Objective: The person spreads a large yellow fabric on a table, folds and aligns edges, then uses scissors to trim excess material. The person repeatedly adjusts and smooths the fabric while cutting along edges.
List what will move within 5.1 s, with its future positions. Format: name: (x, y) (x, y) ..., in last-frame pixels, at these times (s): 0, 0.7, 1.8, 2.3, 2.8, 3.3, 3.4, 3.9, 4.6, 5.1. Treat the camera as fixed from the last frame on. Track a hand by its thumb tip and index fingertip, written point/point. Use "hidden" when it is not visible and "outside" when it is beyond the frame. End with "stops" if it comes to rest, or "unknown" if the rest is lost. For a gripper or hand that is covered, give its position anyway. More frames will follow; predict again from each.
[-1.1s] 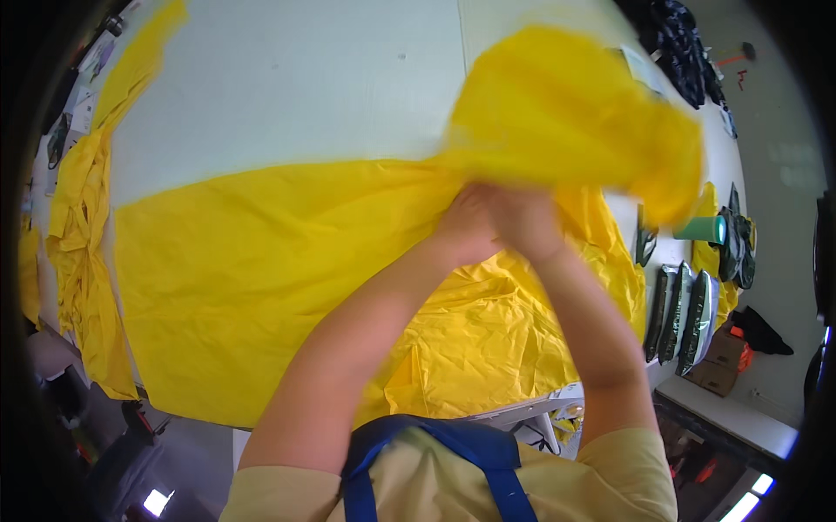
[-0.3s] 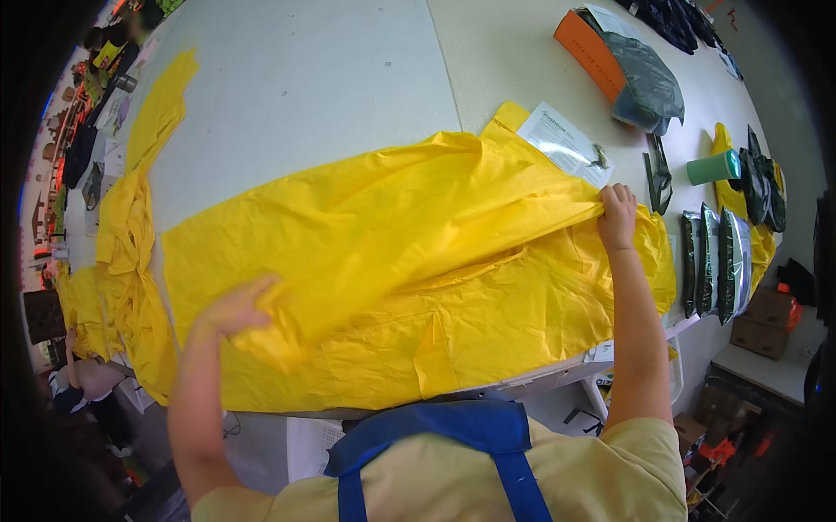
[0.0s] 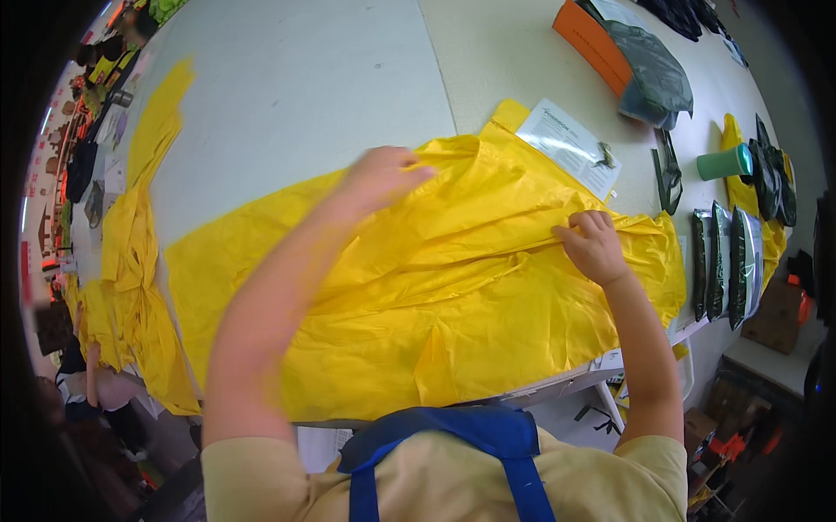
large yellow raincoat: (418, 287) (388, 271) (332, 297) (318, 303) (335, 298) (333, 290) (329, 287) (353, 293) (395, 363) (438, 343)
left hand: (426, 173)/(413, 169) (420, 173)/(416, 142) (286, 267)/(270, 267) (274, 281)/(271, 285) (249, 228)/(263, 230) (205, 221)/(206, 216) (225, 221)/(217, 209) (254, 221)/(256, 204) (318, 414)/(306, 393) (336, 385)/(312, 363)
right hand: (571, 241)/(559, 230) (479, 181)/(470, 151) (471, 183)/(462, 149) unknown

